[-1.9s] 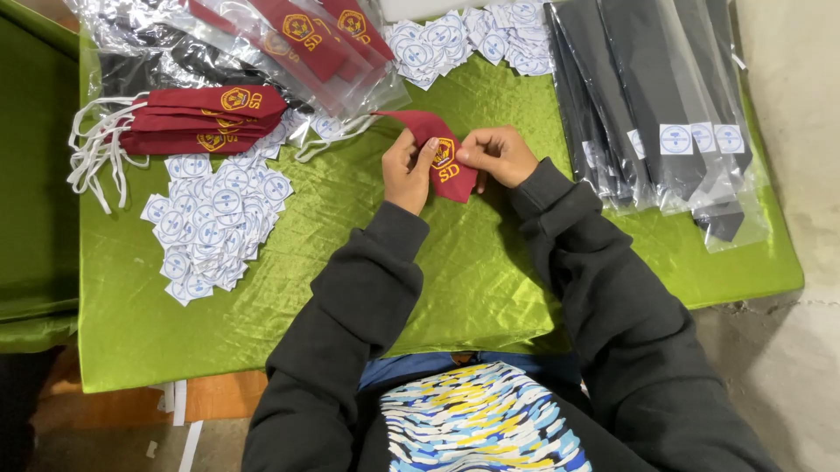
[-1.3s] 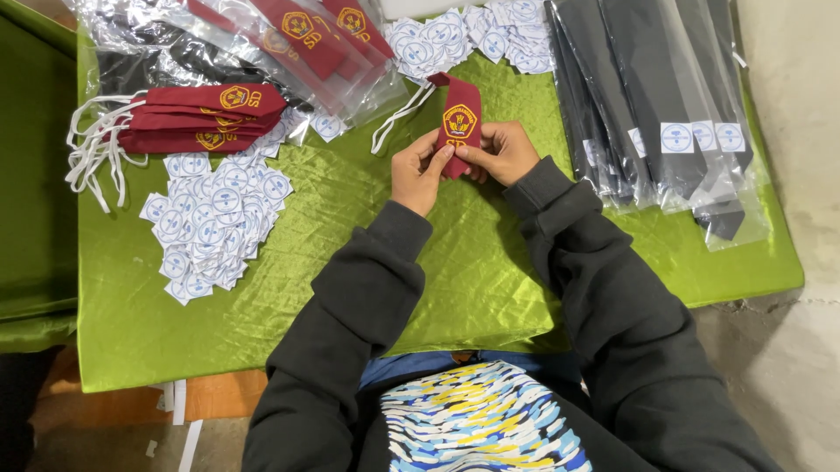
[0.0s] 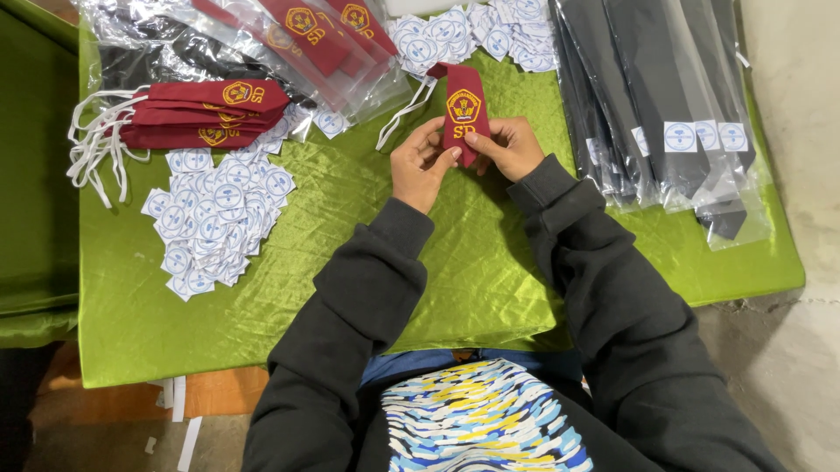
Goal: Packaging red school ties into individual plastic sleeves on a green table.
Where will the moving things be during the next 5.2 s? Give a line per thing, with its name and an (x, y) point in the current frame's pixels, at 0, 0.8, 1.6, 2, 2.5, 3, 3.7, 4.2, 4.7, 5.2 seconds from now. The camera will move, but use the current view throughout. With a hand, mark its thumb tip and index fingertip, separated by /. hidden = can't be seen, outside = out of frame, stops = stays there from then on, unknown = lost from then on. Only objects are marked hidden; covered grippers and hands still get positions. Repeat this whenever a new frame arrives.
red school tie with yellow SD emblem and white elastic loop: (463, 92) (461, 103) (458, 106) (456, 102) (457, 104) (466, 97) (454, 113) (456, 123) (465, 150) (464, 176)
left hand: (460, 149)/(446, 115) (586, 448)/(617, 460) outside (457, 127)/(447, 139) (446, 136)/(448, 127) (433, 139)/(439, 127) (437, 137)/(446, 131) (462, 152)/(462, 133) (456, 160)/(454, 128) (456, 151)/(458, 130)
right hand: (465, 135)/(467, 143) (466, 137)/(457, 132) (462, 140)/(454, 135) (458, 136)/(462, 140) (461, 131)/(463, 143) (479, 113)/(470, 136) (453, 147)/(467, 154) (475, 125)/(477, 154) (449, 140)/(461, 143) (461, 134)/(471, 160)

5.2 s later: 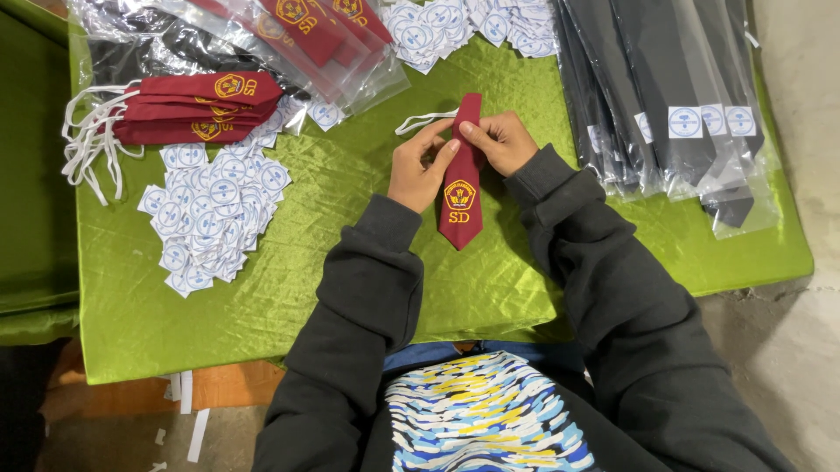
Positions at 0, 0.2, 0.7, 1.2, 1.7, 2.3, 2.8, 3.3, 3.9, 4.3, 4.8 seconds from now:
red school tie with yellow SD emblem and white elastic loop: (462, 168) (459, 172) (456, 182) (457, 182) (466, 169) (484, 160) (479, 149) (476, 145) (467, 135) (477, 130) (488, 123)
left hand: (454, 143)/(455, 121) (453, 153)/(456, 120) (449, 166)/(459, 114) (454, 162)/(468, 138) (468, 157)/(472, 155) (479, 169)/(473, 167) (473, 157)/(469, 158) (468, 151)/(467, 156) (456, 139)/(460, 151) (471, 155)/(462, 162) (483, 166)/(470, 162)
right hand: (458, 125)/(469, 152) (454, 127)/(459, 139) (467, 110)/(470, 129) (473, 114)/(468, 110) (498, 90)/(490, 129) (498, 85)/(479, 131) (464, 123)/(474, 131) (484, 106)/(486, 128) (484, 98)/(484, 137) (467, 113)/(469, 115) (493, 94)/(504, 125)

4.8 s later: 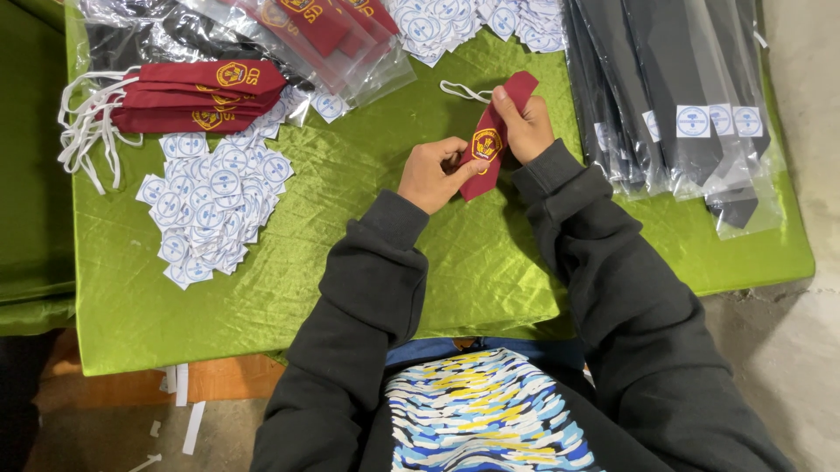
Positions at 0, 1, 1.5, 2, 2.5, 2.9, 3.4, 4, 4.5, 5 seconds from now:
red school tie with yellow SD emblem and white elastic loop: (493, 121) (500, 114) (489, 92) (480, 83) (471, 82) (461, 80) (455, 75) (460, 88) (460, 98) (454, 113)
left hand: (487, 164)/(474, 160) (481, 156)/(461, 169) (472, 146)/(473, 154) (457, 133)/(464, 146) (455, 134)/(462, 130) (457, 137)/(458, 117) (450, 132)/(451, 114) (452, 132)/(448, 117) (452, 132)/(444, 114) (457, 134)/(451, 117)
right hand: (498, 91)/(509, 123) (470, 116)/(474, 111) (488, 99)/(480, 117) (490, 97)/(489, 126) (452, 138)/(464, 128) (477, 105)/(473, 131) (457, 133)/(464, 129) (458, 130)/(473, 135) (465, 124)/(473, 131) (461, 128)/(469, 143)

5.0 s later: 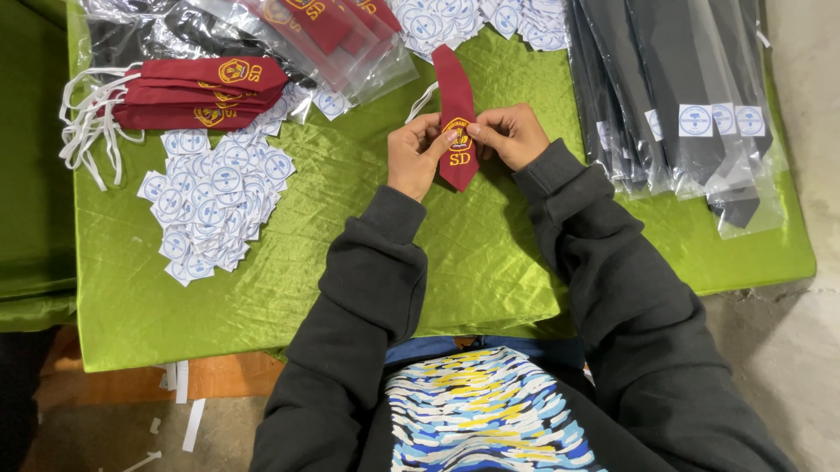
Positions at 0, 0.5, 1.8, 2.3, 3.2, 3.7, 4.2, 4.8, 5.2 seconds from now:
red school tie with yellow SD emblem and white elastic loop: (457, 110) (462, 119) (465, 158) (462, 173) (467, 200) (462, 198) (466, 192) (476, 174) (480, 160)
left hand: (459, 131)/(453, 115) (455, 129)/(453, 114) (460, 142)/(467, 122) (457, 153)/(463, 109) (467, 146)/(468, 113) (459, 131)/(466, 127) (470, 138)/(470, 146) (479, 147)/(468, 164) (478, 145)/(471, 160)
right hand: (464, 126)/(471, 140) (466, 123)/(475, 137) (461, 128)/(472, 135) (469, 113)/(475, 136) (470, 114)/(476, 139) (466, 120)/(473, 141) (470, 117)/(471, 129) (482, 106)/(485, 135) (482, 102)/(487, 134)

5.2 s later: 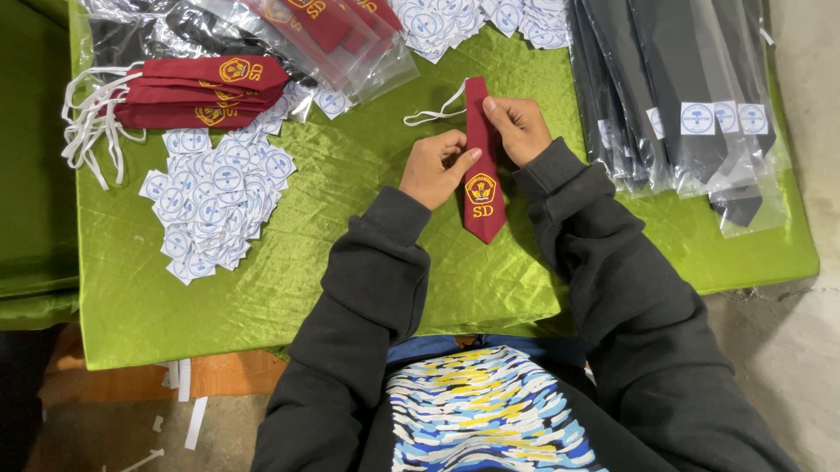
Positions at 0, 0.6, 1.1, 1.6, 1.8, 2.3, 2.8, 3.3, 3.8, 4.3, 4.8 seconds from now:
red school tie with yellow SD emblem and white elastic loop: (480, 159) (477, 136) (471, 120) (468, 105) (469, 99) (460, 77) (453, 82) (422, 100) (421, 127) (433, 122) (450, 118)
left hand: (479, 144)/(471, 158) (475, 139)/(464, 159) (467, 136)/(458, 155) (453, 125)/(454, 153) (472, 140)/(466, 148) (459, 124)/(462, 148) (460, 138)/(457, 112) (450, 124)/(433, 106) (444, 124)/(447, 94) (441, 118)/(436, 106) (423, 109)/(416, 99)
right hand: (482, 101)/(488, 133) (486, 99)/(495, 133) (469, 111)/(478, 135) (461, 118)/(472, 141) (481, 104)/(489, 137) (462, 125)/(470, 133) (461, 133)/(471, 132) (462, 132)/(474, 141) (483, 104)/(501, 133) (488, 99)/(478, 94) (480, 112)/(480, 107)

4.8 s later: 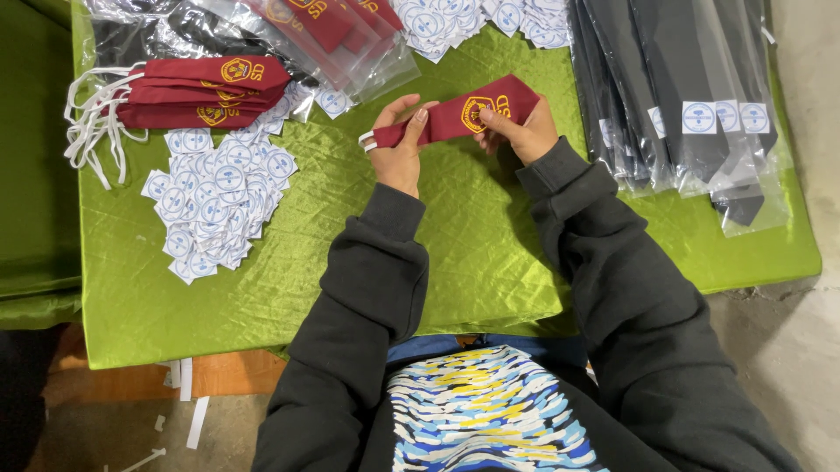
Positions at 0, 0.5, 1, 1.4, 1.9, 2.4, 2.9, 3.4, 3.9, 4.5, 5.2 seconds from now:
red school tie with yellow SD emblem and white elastic loop: (450, 118) (467, 108) (489, 103) (504, 95) (504, 98) (509, 78) (500, 71) (475, 97) (499, 92) (481, 123) (486, 126)
left hand: (423, 109)/(417, 99) (449, 121)/(435, 96) (452, 127)/(444, 103) (455, 128)/(454, 114) (457, 125)/(460, 122) (448, 118)/(453, 115) (423, 109)/(417, 110) (408, 101)/(399, 87) (429, 109)/(429, 100) (469, 130)/(449, 93) (476, 140)/(461, 160)
right hand: (480, 112)/(481, 107) (509, 91)/(509, 91) (479, 108)/(484, 105) (478, 113)/(479, 111) (489, 98)/(472, 118) (497, 96)/(497, 101) (563, 63)/(503, 60) (498, 92)/(496, 113) (531, 67)/(512, 76) (482, 110)/(480, 105) (483, 113)/(482, 112)

